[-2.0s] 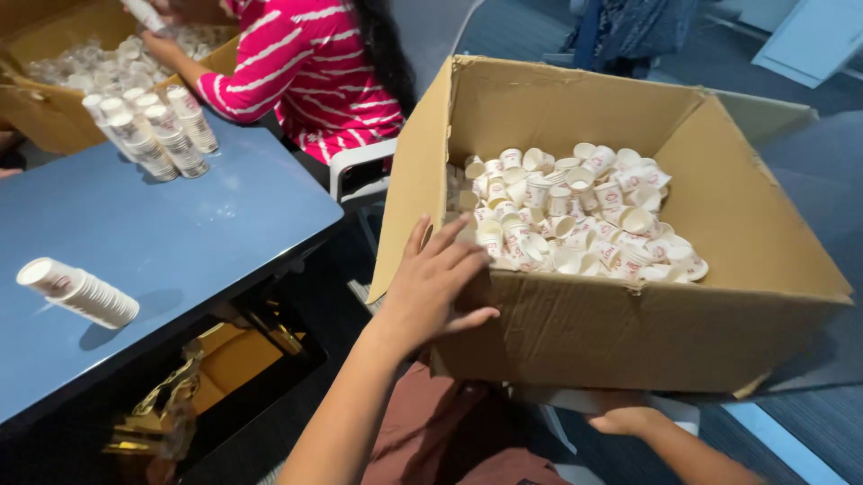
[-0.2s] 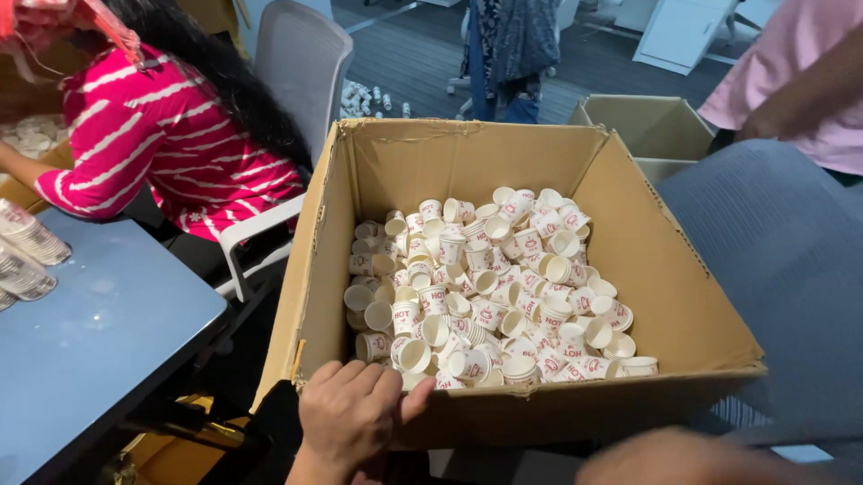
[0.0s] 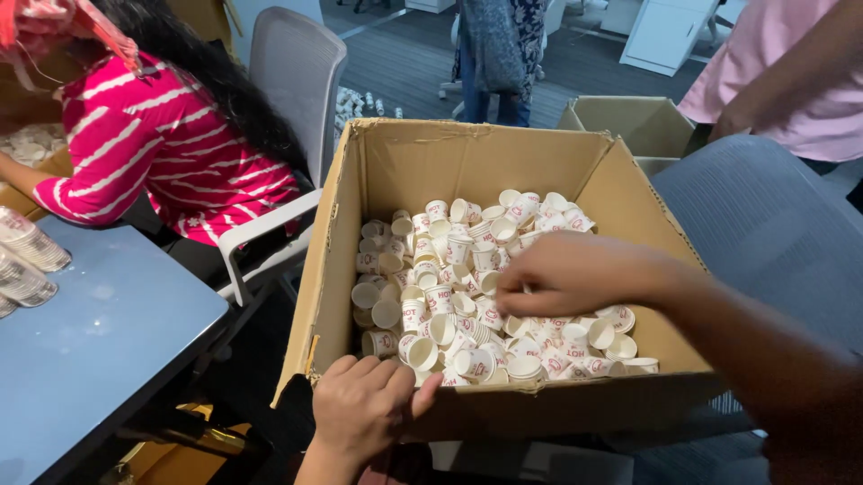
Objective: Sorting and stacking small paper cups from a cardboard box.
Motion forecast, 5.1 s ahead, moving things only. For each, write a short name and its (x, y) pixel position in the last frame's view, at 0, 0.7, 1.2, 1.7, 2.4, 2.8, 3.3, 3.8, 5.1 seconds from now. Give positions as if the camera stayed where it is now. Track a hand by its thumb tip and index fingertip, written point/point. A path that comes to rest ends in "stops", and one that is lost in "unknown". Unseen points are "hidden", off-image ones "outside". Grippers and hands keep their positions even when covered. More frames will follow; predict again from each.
left hand: (436, 372)/(393, 395) (388, 340)/(372, 313) (397, 337)/(375, 285) (399, 331)/(371, 275) (398, 333)/(376, 281) (394, 336)/(373, 282) (395, 335)/(374, 276) (400, 338)/(372, 253) (405, 324)/(370, 296)
right hand: (502, 321)/(504, 324) (429, 327)/(428, 325) (414, 290)/(387, 259) (423, 343)/(407, 332) (433, 324)/(428, 323) (433, 314)/(425, 310) (417, 281)/(412, 275) (392, 285)/(385, 284) (415, 325)/(412, 309)

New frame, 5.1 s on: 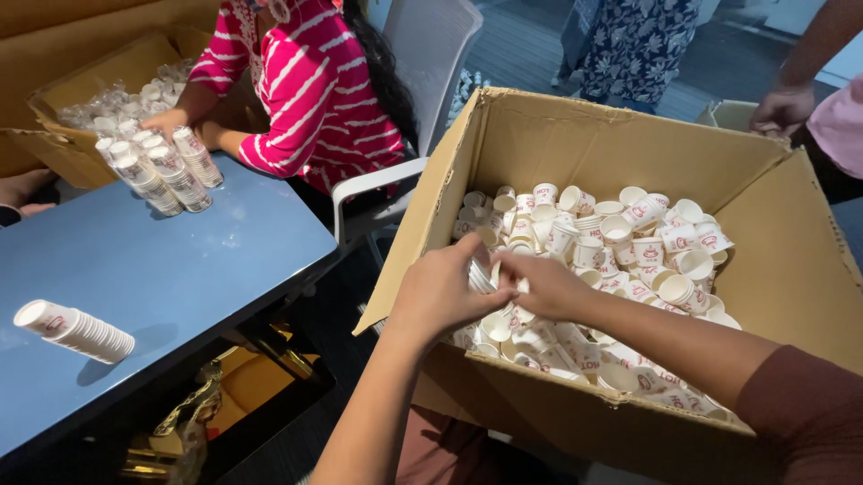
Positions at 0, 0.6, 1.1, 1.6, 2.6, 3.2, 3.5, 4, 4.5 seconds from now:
left hand: (511, 295)/(479, 261) (513, 294)/(477, 264) (515, 296)/(480, 263) (515, 292)/(481, 245) (509, 294)/(481, 249) (505, 302)/(493, 230) (505, 301)/(477, 263) (507, 300)/(478, 259) (502, 302)/(483, 216)
right hand: (507, 303)/(506, 287) (533, 354)/(504, 331) (525, 316)/(529, 306) (518, 234)/(512, 231) (519, 312)/(515, 299) (495, 274)/(485, 237) (512, 353)/(500, 342) (528, 305)/(515, 297) (497, 260)/(488, 230)

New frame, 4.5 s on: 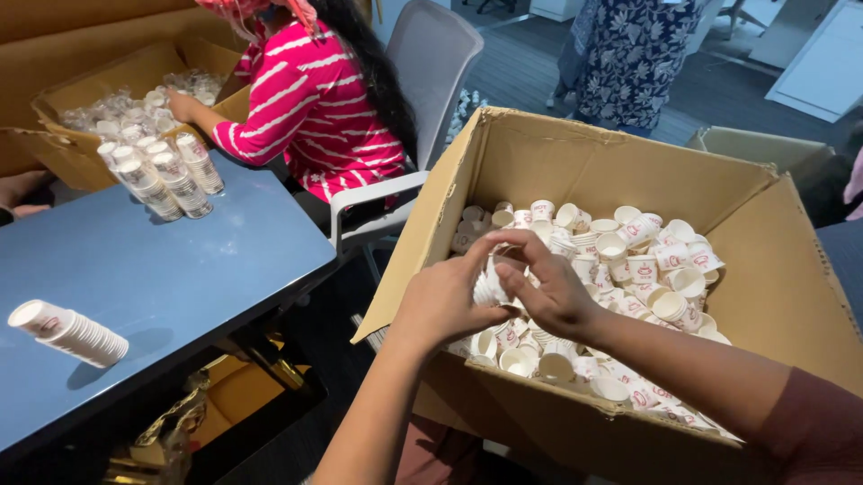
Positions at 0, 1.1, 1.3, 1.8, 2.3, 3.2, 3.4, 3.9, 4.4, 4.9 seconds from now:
stack of nested white paper cups: (485, 286) hidden hidden (520, 280) (496, 286) (504, 285) (490, 291) (472, 288) (484, 298) (483, 295)
left hand: (510, 308)/(493, 223) (565, 309)/(548, 270) (558, 302)/(538, 264) (536, 303)/(495, 237) (519, 304)/(497, 221) (526, 301)/(493, 267) (513, 307)/(481, 264) (510, 309)/(480, 230) (511, 322)/(484, 274) (510, 316)/(483, 266)
right hand: (506, 267)/(497, 237) (569, 265)/(553, 264) (554, 250)/(537, 247) unknown

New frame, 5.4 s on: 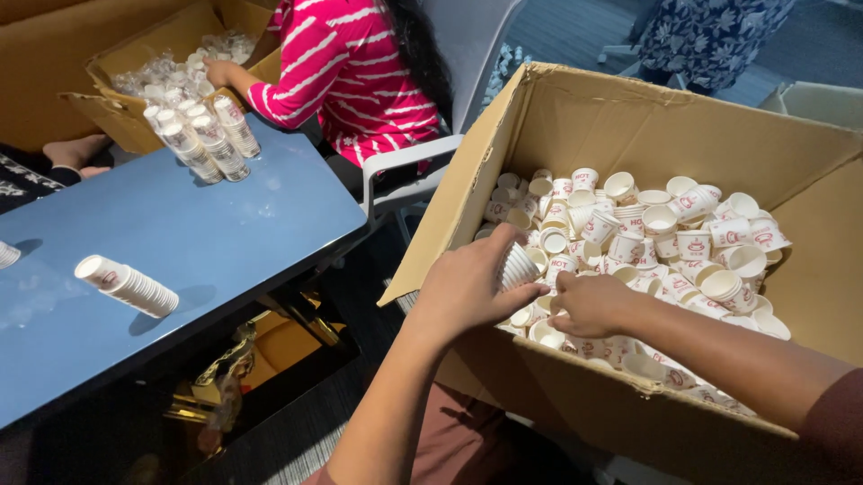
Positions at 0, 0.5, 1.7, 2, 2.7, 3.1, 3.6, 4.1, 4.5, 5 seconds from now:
stack of nested white paper cups: (516, 267) (516, 270) (522, 275) stops
left hand: (544, 289)/(520, 236) (546, 292)/(517, 239) (549, 298)/(524, 245) (548, 298)/(523, 244) (550, 303)/(542, 214) (545, 303)/(533, 239) (545, 302)/(529, 244) (551, 307)/(544, 218) (548, 301)/(536, 242) (549, 302)/(536, 230)
right hand: (558, 323)/(563, 314) (572, 332)/(548, 313) (552, 327)/(557, 321) (555, 330)/(552, 319) (563, 253)/(561, 221) (559, 265)/(552, 231) (563, 309)/(566, 308) (567, 251)/(554, 256) (544, 327)/(553, 323) (560, 288)/(561, 263)

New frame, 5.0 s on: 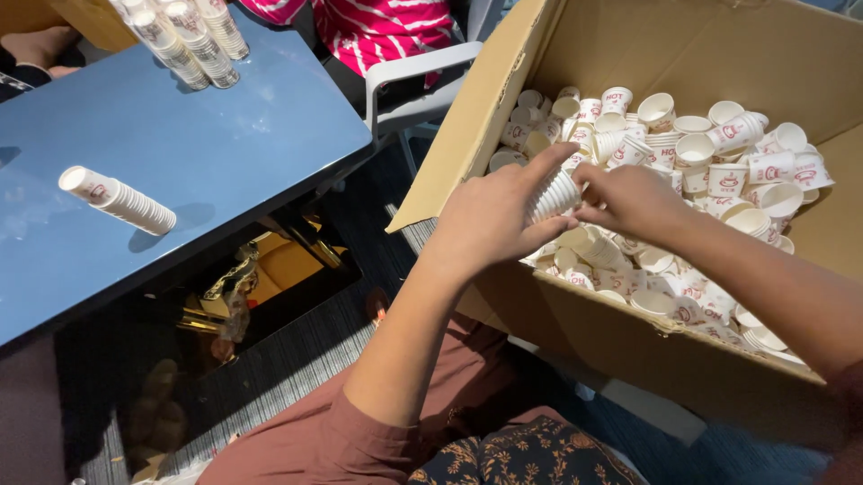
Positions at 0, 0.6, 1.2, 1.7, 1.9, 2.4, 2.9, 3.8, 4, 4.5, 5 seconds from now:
stack of nested white paper cups: (553, 197) (550, 194) (548, 192) (552, 202) (548, 205) (548, 201) (550, 180) (546, 193) (549, 188) (552, 196) (546, 202)
small white paper cup with red print: hidden (580, 210) (598, 143) hidden hidden hidden hidden hidden hidden hidden hidden
small white paper cup with red print: hidden hidden hidden hidden hidden (550, 267) (589, 136) hidden hidden hidden hidden
small white paper cup with red print: hidden hidden hidden hidden hidden hidden hidden (585, 187) (600, 134) hidden hidden
left hand: (575, 223)/(568, 141) (567, 224)/(571, 138) (572, 223)/(569, 118) (572, 229)/(573, 159) (569, 235)/(578, 159) (570, 231)/(583, 148) (574, 207)/(551, 100) (562, 217)/(569, 140) (573, 217)/(557, 113) (573, 222)/(565, 147) (563, 228)/(564, 145)
right hand: (580, 214)/(583, 187) (586, 231)/(586, 199) (625, 133)/(638, 103) (560, 255)/(549, 231) (574, 261)/(578, 259) (558, 286)/(556, 282) (634, 118)/(611, 136) (580, 203)/(591, 200) (629, 123)/(600, 147) (566, 294)/(557, 287) (583, 292)/(584, 291)

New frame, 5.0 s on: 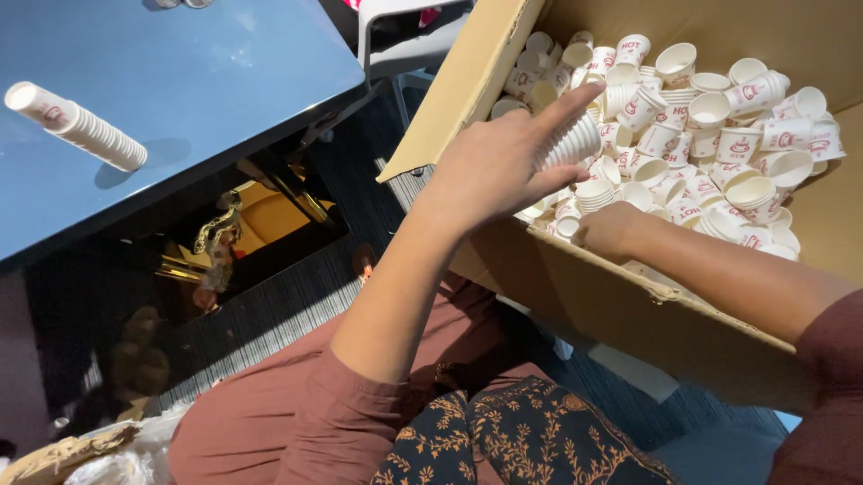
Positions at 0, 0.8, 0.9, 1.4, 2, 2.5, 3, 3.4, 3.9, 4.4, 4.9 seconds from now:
stack of nested white paper cups: (568, 144) (578, 134) (580, 132) (582, 143) (580, 146) (580, 143) (575, 152) (579, 144) (578, 138) (633, 132) (569, 141)
small white paper cup with red print: hidden (580, 183) (592, 166) (616, 117) hidden hidden hidden hidden hidden hidden hidden
small white paper cup with red print: hidden hidden hidden hidden hidden (591, 186) (599, 144) hidden hidden hidden hidden
left hand: (583, 173)/(594, 79) (594, 164)/(606, 72) (594, 162)/(607, 68) (588, 172)/(607, 80) (590, 172)/(603, 96) (592, 172)/(604, 96) (583, 196)/(610, 77) (584, 174)/(609, 97) (588, 171)/(601, 91) (623, 175)/(652, 106) (574, 177)/(575, 99)
right hand: (588, 249)/(588, 249) (586, 213)/(592, 193) (591, 191)/(604, 176) (621, 109)/(579, 80) (590, 206)/(583, 203) (600, 175)/(596, 168) (607, 117)/(587, 109) (589, 149)/(577, 132) (585, 208)/(576, 161) (550, 220)/(556, 191) (588, 209)/(565, 193)

